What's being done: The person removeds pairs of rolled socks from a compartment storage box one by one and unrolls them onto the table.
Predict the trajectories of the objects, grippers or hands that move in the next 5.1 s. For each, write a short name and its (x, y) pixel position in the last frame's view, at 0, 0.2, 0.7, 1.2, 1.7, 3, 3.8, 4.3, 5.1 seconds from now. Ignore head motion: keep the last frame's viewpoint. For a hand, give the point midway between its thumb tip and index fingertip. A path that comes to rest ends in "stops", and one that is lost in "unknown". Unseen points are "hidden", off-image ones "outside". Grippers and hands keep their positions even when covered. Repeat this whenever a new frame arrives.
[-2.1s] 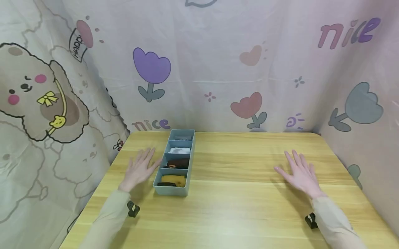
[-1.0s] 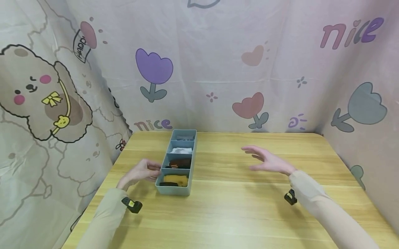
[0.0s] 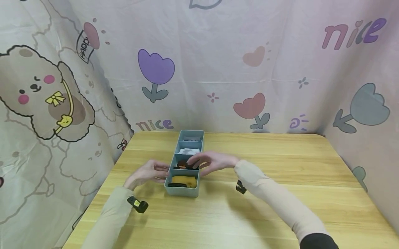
yellow sock with striped cuff: (183, 181) (183, 181) (183, 181) (181, 182) (181, 182) (183, 173) (211, 161) (227, 163) (229, 167)
left hand: (165, 173) (165, 173) (165, 173) (164, 172) (165, 173) (165, 173) (165, 172) (165, 167) (219, 166)
right hand: (189, 170) (183, 174) (176, 184) (175, 188) (174, 187) (176, 174) (204, 161) (224, 162) (229, 165)

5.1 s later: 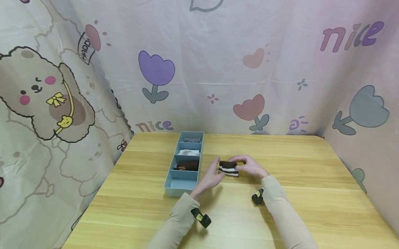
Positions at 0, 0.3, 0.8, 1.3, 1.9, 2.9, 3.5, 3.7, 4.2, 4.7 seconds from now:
left hand: (218, 167) (219, 167) (221, 167) (220, 171) (223, 176) (226, 177) stops
right hand: (229, 166) (230, 169) (232, 168) (230, 167) (228, 166) (228, 164) (229, 161) (228, 160) (227, 158) (227, 155)

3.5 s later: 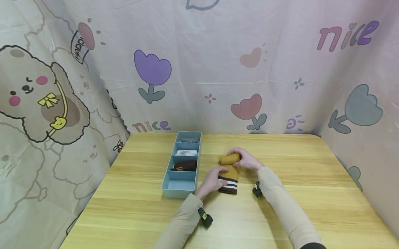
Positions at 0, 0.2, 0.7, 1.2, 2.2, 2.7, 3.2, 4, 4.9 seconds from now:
left hand: (225, 178) (225, 179) (225, 179) (224, 180) (225, 181) (225, 182) (224, 182) (224, 185) (221, 185)
right hand: (227, 161) (226, 160) (225, 158) (225, 154) (225, 151) (226, 148) (229, 143) (223, 146) (223, 148)

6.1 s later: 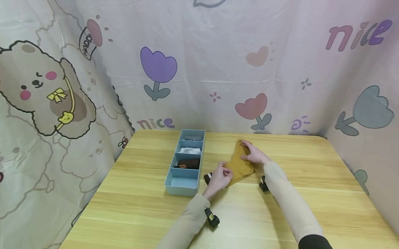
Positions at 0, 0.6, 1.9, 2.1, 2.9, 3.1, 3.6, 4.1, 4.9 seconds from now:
yellow sock with striped cuff: (240, 166) (240, 165) (240, 166) (240, 166) (236, 167) (234, 166) (230, 164) stops
yellow sock with striped cuff: hidden hidden (237, 177) (238, 177) (231, 176) (229, 176) (226, 174) (222, 173) (222, 173)
left hand: (226, 169) (220, 166) (220, 155) (221, 154) (218, 155) (217, 153) (213, 150) stops
right hand: (238, 150) (247, 153) (255, 164) (252, 166) (247, 173) (246, 172) (242, 173) (240, 173) (238, 174)

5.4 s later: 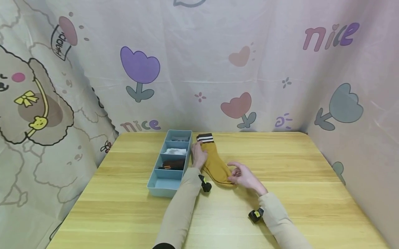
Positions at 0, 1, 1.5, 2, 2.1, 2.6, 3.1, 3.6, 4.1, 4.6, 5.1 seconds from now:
yellow sock with striped cuff: (214, 163) (215, 165) (215, 164) (222, 155) (226, 152) (234, 159) (233, 157) (230, 155) (228, 154) stops
left hand: (200, 146) (200, 147) (201, 146) (209, 137) (213, 136) (222, 146) (223, 153) unknown
right hand: (224, 173) (225, 172) (226, 172) (236, 163) (242, 161) (254, 166) (241, 171) (232, 171) (229, 169) (233, 166) (234, 170)

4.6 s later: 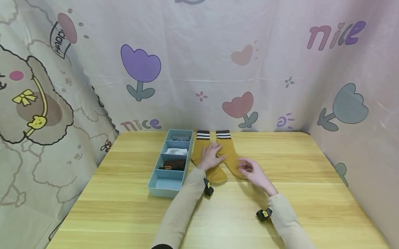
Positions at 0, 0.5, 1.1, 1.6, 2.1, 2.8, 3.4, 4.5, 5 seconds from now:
left hand: (220, 152) (219, 154) (220, 151) (221, 148) (221, 144) (204, 144) (173, 152) (151, 169) (152, 170)
right hand: (235, 167) (236, 170) (238, 168) (239, 169) (241, 165) (239, 163) (220, 160) (169, 160) (163, 165)

